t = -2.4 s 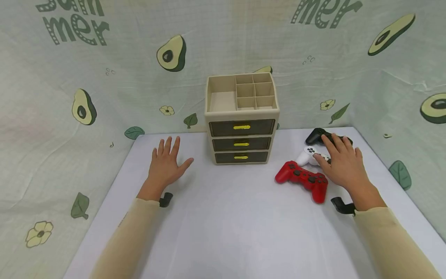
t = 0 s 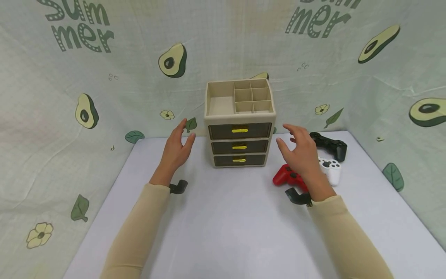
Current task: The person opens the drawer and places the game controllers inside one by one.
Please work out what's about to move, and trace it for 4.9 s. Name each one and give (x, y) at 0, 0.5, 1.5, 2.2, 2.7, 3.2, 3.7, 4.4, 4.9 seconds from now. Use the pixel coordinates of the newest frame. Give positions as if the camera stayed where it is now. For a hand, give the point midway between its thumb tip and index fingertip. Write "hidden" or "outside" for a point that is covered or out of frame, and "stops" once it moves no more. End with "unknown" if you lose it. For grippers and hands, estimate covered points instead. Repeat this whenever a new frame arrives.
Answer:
left hand: (190, 125) (193, 120) (202, 113) (207, 112) (210, 115) stops
right hand: (285, 132) (276, 131) (258, 131) (247, 129) (247, 127) (247, 124) (247, 124) (248, 131) (251, 135)

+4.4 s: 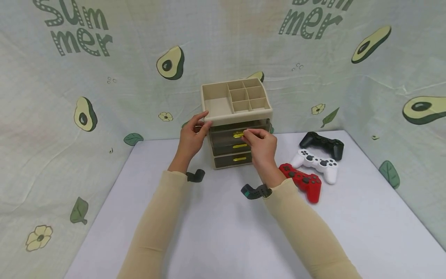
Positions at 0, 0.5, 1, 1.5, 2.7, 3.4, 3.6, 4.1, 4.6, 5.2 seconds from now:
translucent drawer with yellow handle: (240, 134) (241, 138) (243, 140) (244, 143) (245, 149) stops
right hand: (245, 130) (248, 134) (251, 139) (253, 143) (254, 152) (264, 163) (271, 164) (285, 167) (292, 172) (293, 177)

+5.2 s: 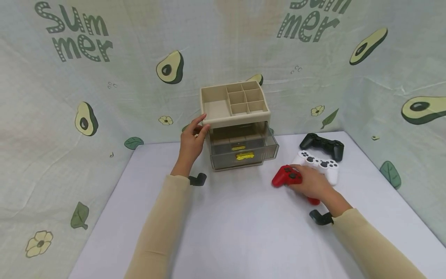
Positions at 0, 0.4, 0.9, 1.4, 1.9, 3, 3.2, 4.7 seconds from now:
red game controller: (298, 180) (297, 179) (297, 179) (297, 179) (301, 170) (308, 147) (310, 140) (279, 120)
right hand: (294, 178) (294, 179) (295, 179) (296, 178) (300, 169) (310, 144) (312, 136) (282, 113)

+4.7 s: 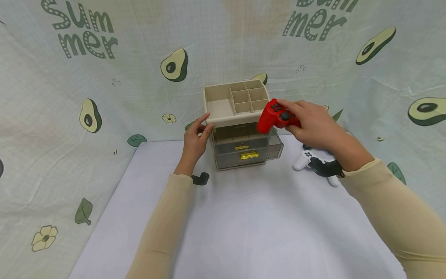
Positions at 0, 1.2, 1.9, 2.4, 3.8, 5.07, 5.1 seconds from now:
red game controller: (286, 119) (257, 118) (245, 123) (243, 128) (240, 138) (241, 143) (241, 143)
right hand: (287, 113) (255, 111) (243, 119) (241, 125) (241, 136) stops

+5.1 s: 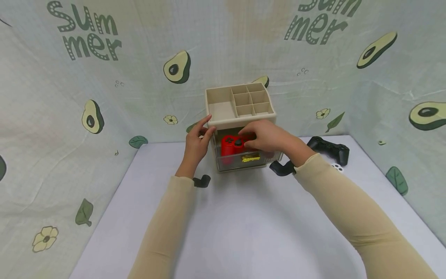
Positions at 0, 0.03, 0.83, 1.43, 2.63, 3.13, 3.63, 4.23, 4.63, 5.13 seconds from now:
translucent drawer with yellow handle: (249, 156) (249, 156) (249, 156) (249, 156) (249, 156) (249, 156) (252, 155) (250, 153) (249, 149) (247, 143)
right hand: (244, 141) (244, 140) (253, 140) (261, 147) (267, 156) (262, 159) (259, 158) (260, 156) (257, 150) (255, 142)

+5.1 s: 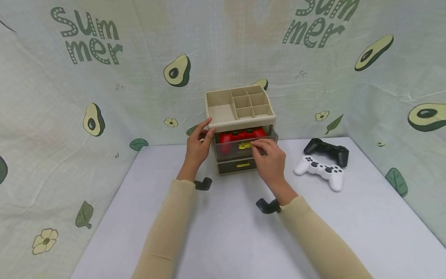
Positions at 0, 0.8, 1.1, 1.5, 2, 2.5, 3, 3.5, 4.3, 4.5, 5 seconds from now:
translucent drawer with yellow handle: (246, 145) (244, 138) stops
right hand: (254, 144) (251, 135) (250, 133) (249, 133) (252, 136) (254, 146) (251, 149) (249, 148) (250, 155) (250, 158) (252, 163)

